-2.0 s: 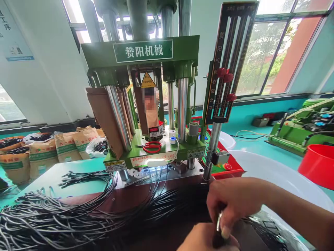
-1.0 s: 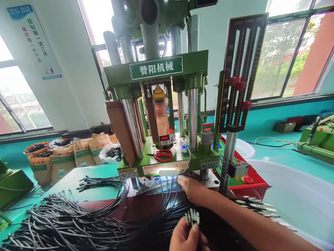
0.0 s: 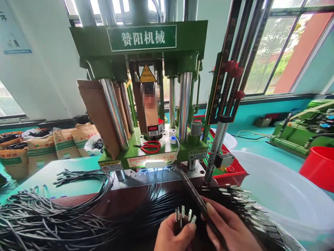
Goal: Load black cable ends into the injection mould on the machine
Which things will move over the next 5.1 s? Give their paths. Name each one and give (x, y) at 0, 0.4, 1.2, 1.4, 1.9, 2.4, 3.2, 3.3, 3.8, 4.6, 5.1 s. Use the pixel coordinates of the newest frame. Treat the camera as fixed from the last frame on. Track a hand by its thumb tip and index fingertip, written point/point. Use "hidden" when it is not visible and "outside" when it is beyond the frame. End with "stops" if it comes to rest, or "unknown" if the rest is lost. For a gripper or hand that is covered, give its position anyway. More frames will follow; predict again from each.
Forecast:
bunch of black cables with metal plugs: (184, 220) (187, 221) (185, 219) (184, 217) (191, 226) (191, 228) (185, 227) (188, 227) (190, 228) (183, 228) (185, 217)
long metal jig bar: (198, 201) (197, 204) (196, 205) (206, 209) (201, 210) (201, 216) (206, 220) (205, 219) (202, 220) (207, 221) (203, 221)
left hand: (196, 221)/(191, 226) (208, 227)/(198, 233) (205, 227)/(198, 233) (192, 218)/(189, 221) (209, 234)/(200, 233) (207, 235)/(198, 235) (195, 225)/(194, 225) (198, 224)/(195, 230) (202, 226)/(199, 235) (191, 225)/(190, 221) (195, 218)/(189, 220)
right hand: (206, 204)/(198, 197) (205, 206)/(194, 199) (206, 211)/(197, 201) (214, 214)/(204, 204) (210, 216)/(199, 208) (208, 218)/(197, 210) (217, 222)/(202, 214) (214, 222)/(201, 213) (212, 225)/(198, 215) (218, 225)/(205, 215) (219, 227)/(203, 219)

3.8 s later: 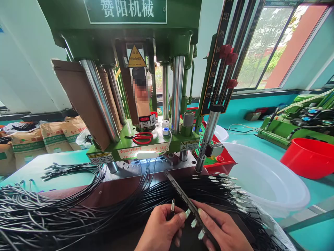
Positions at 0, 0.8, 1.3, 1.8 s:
bunch of black cables with metal plugs: (178, 214) (171, 214) (174, 205) (174, 206)
left hand: (189, 211)/(186, 220) (179, 211)/(178, 208) (183, 205)/(178, 207) (185, 206)/(181, 217)

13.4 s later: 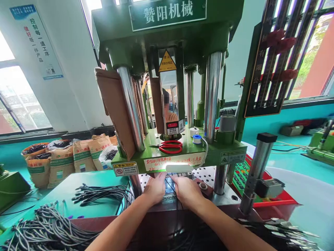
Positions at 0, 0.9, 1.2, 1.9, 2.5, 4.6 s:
bunch of black cables with metal plugs: (176, 197) (171, 193) (170, 202) (184, 197) (185, 207) (177, 195)
left hand: (162, 183)/(168, 175) (166, 183)/(171, 175) (168, 181)/(171, 175) (178, 179)/(180, 175) (183, 180)/(183, 177) unknown

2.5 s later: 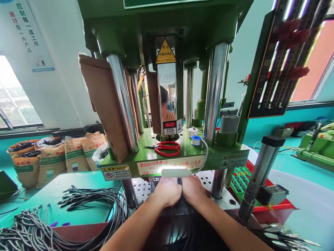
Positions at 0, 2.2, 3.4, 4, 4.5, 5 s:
bunch of black cables with metal plugs: (181, 209) (173, 198) (179, 209) (179, 209) (179, 214) (163, 226)
right hand: (183, 181)/(180, 180) (155, 163)/(155, 159) unknown

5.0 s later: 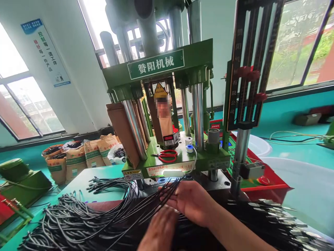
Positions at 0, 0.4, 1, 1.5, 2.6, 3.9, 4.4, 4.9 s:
bunch of black cables with metal plugs: (163, 195) (175, 195) stops
large pile of black cables: (175, 229) (168, 232) (164, 233) (164, 233) (164, 236) (174, 230) (176, 230) (168, 238)
left hand: outside/(182, 218) outside/(153, 214) (150, 224)/(153, 222) (151, 219)/(153, 216) (152, 234)/(158, 216) (152, 221)/(154, 211) (151, 226)/(154, 218) outside
right hand: (179, 194)/(174, 190) (186, 246)/(171, 212) (172, 225)/(170, 220) (172, 217)/(171, 219) (174, 215)/(174, 219) (243, 201)/(229, 199) (271, 201)/(253, 201) (255, 222)/(240, 225)

